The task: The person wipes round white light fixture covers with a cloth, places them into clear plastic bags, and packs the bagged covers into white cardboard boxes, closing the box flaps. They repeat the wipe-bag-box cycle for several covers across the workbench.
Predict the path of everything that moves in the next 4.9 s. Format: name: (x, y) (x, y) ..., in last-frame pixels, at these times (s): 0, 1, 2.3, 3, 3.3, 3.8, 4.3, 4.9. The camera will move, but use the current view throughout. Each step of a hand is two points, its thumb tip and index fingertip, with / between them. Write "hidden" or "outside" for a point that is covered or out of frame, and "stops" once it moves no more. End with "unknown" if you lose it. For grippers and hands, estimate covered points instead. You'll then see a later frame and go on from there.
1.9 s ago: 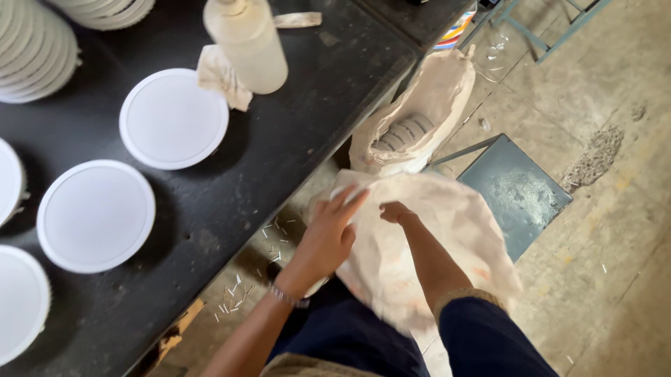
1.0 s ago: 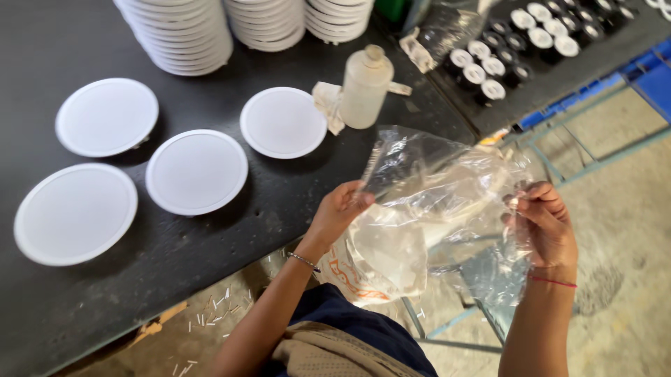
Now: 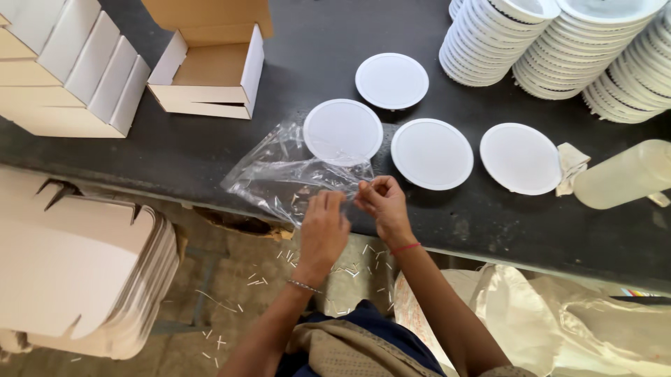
clear plastic bag: (294, 176) (238, 166) (287, 183) (307, 146) (309, 155) (299, 139) (322, 155) (314, 157)
round white light cover: (343, 132) (349, 115) (368, 197) (324, 155) (308, 149) (299, 134) (322, 173) (313, 169)
left hand: (346, 215)/(342, 194) (279, 182)/(295, 154) (348, 211)/(356, 175) (339, 195)/(369, 161) (306, 207)/(318, 159) (306, 162)/(312, 155) (296, 128)/(307, 135) (320, 125)/(318, 119)
right hand: (365, 183)/(374, 185) (352, 136)/(354, 129) (410, 195)/(401, 191) (375, 174)/(366, 167) (361, 178)/(357, 172) (363, 168)/(353, 164) (355, 141)/(346, 144) (331, 150)/(337, 152)

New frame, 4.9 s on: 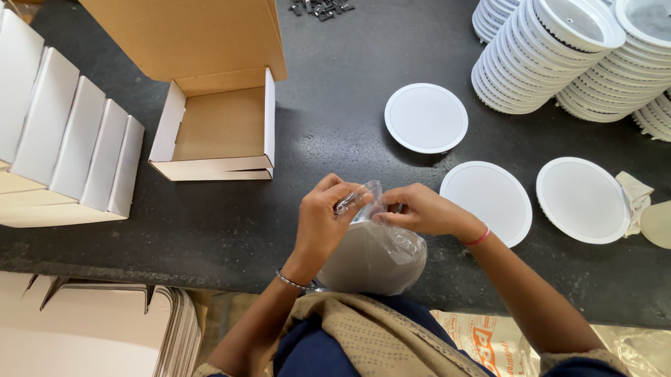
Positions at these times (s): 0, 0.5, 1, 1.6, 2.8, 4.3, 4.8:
white sack with orange print: (488, 346) (488, 346) (488, 346) (488, 346) (546, 353) outside (563, 374)
clear plastic bag: (372, 246) (385, 254) (380, 255) (382, 253) (386, 196) stops
round white light cover: (370, 259) (382, 264) (376, 264) (380, 258) (389, 195) stops
left hand: (369, 200)/(364, 190) (390, 224)/(377, 201) (381, 219)/(382, 194) (358, 219)/(377, 206) (496, 308)/(504, 299) outside unknown
right hand: (379, 220)/(383, 218) (381, 211)/(382, 220) (385, 207)/(381, 226) (386, 222)/(376, 216) (505, 360)/(528, 350) outside outside/(550, 372)

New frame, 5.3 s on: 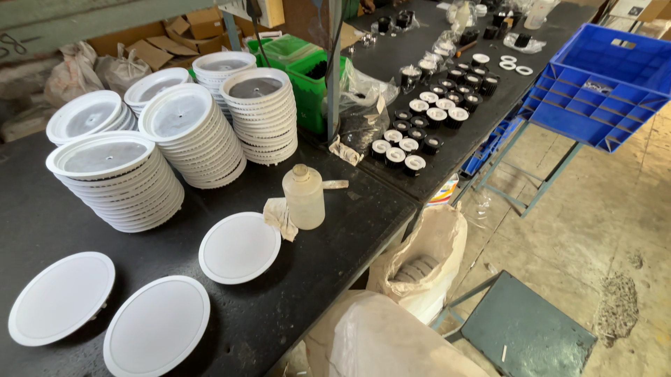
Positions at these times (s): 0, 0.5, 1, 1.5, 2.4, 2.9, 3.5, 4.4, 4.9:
white sack with orange print: (388, 340) (447, 367) (377, 346) (372, 359) (344, 358) stops
clear plastic bag: hidden hidden hidden hidden (300, 298) (213, 356) (174, 375) outside outside
bunch of clear plastic bags: hidden hidden hidden (415, 316) (406, 321) (444, 182) (253, 179) (235, 190) (235, 190)
right hand: (399, 345)/(399, 342) (390, 340)/(393, 339) (387, 325)/(399, 320) (450, 330)/(446, 321) (445, 335)/(440, 332) (468, 229)/(504, 228) (240, 209)/(241, 197) (173, 312)/(169, 307) (100, 367)/(102, 368)

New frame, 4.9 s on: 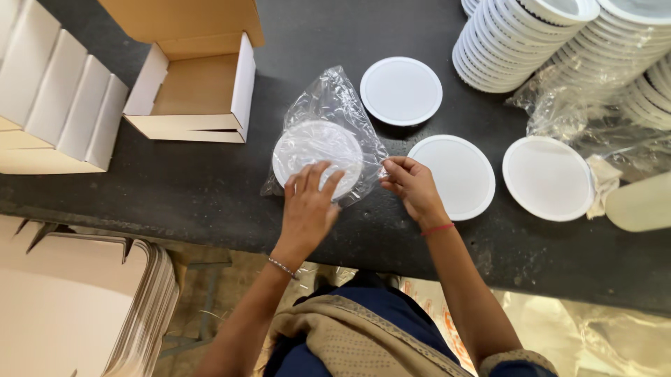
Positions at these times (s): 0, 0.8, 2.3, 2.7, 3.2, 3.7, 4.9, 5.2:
round white light cover: (452, 177) (456, 175) (471, 228) (455, 212) (424, 196) (406, 193) (436, 237) (442, 240)
clear plastic bag: (330, 131) (367, 144) (436, 194) (435, 194) (418, 193) (420, 204) (434, 225) (444, 230)
left hand: (337, 203)/(333, 168) (353, 168)/(376, 145) (474, 246)/(502, 210) (470, 251)/(511, 219) (439, 268)/(487, 233) (400, 251)/(425, 210) (437, 184)/(432, 173) (460, 182)/(448, 163)
right hand: (390, 164)/(385, 163) (428, 199)/(439, 175) (507, 241)/(493, 230) (496, 229)/(483, 221) (459, 218)/(450, 205) (446, 210)/(440, 198) (451, 205)/(438, 202) (445, 195)/(452, 203)

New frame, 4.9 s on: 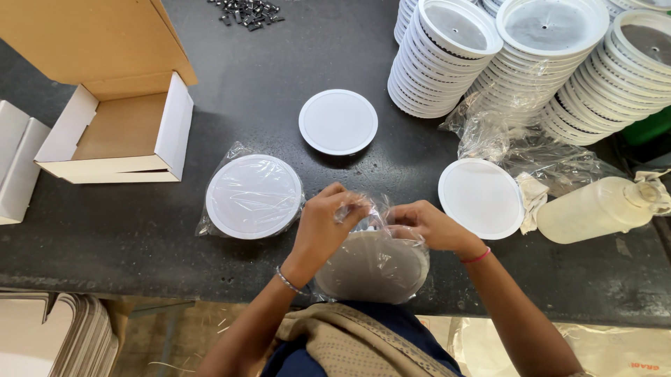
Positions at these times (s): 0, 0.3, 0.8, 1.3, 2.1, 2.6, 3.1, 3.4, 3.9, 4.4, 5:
clear plastic bag: (252, 195) (252, 195) (252, 195) (252, 195) (252, 195) (252, 195) (252, 195) (252, 195) (252, 195) (190, 239) (88, 112)
round white light cover: (254, 196) (254, 196) (254, 196) (254, 196) (254, 196) (254, 196) (254, 196) (254, 196) (254, 196) (191, 241) (88, 113)
round white light cover: (371, 267) (379, 269) (377, 270) (372, 264) (373, 231) (350, 170) (378, 185) (362, 185) (226, 103) (235, 123) (235, 122)
clear plastic bag: (371, 254) (383, 258) (379, 261) (374, 261) (375, 229) (355, 168) (384, 181) (367, 182) (229, 102) (236, 122) (236, 120)
white cardboard box: (118, 131) (118, 131) (118, 131) (118, 131) (118, 131) (176, 126) (253, 113) (235, 120) (243, 123) stops
left hand: (368, 213)/(364, 202) (388, 211)/(376, 192) (385, 218)/(378, 205) (365, 220)/(378, 218) (202, 184)/(194, 148) (199, 170)/(207, 164) (272, 147)/(276, 148) (267, 153)/(270, 149) (238, 191)/(196, 178) (172, 242)/(172, 226) (124, 126)/(123, 104)
right hand: (387, 233)/(378, 229) (385, 222)/(393, 229) (386, 215)/(379, 231) (389, 217)/(387, 226) (417, 208)/(412, 193) (409, 175)/(424, 161) (442, 194)/(459, 181) (423, 191)/(437, 176) (269, 130)/(270, 110) (275, 148)/(265, 140) (290, 181)/(283, 172)

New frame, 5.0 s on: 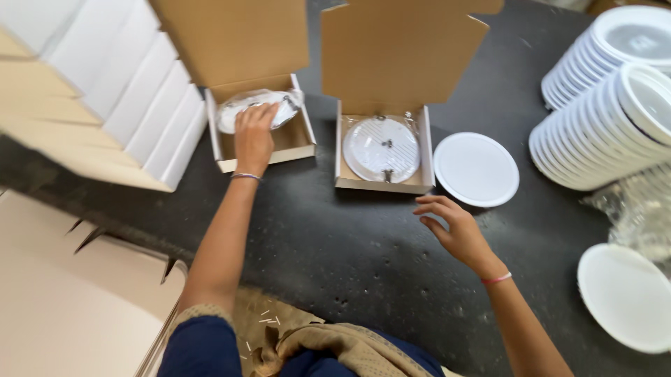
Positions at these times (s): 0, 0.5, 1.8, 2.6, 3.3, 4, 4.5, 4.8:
round white light cover: (381, 149) (382, 171) hidden hidden hidden hidden hidden hidden
clear plastic bag: (383, 147) (382, 170) hidden hidden hidden hidden hidden hidden
white cardboard box: (384, 149) (383, 173) (387, 250) (393, 170) (399, 163) (404, 163) stops
left hand: (270, 125)/(276, 105) (305, 125)/(288, 103) (327, 253)/(340, 242) (346, 147)/(321, 99) (352, 98)/(349, 96) (354, 104)/(350, 101) (352, 104)/(349, 107) (351, 106)/(348, 106)
right hand: (419, 220)/(415, 209) (375, 229)/(382, 214) (456, 277)/(444, 253) (470, 168)/(491, 141) (488, 136)/(486, 129) (488, 147)/(489, 133) (488, 158)/(490, 144) (488, 161)/(489, 147)

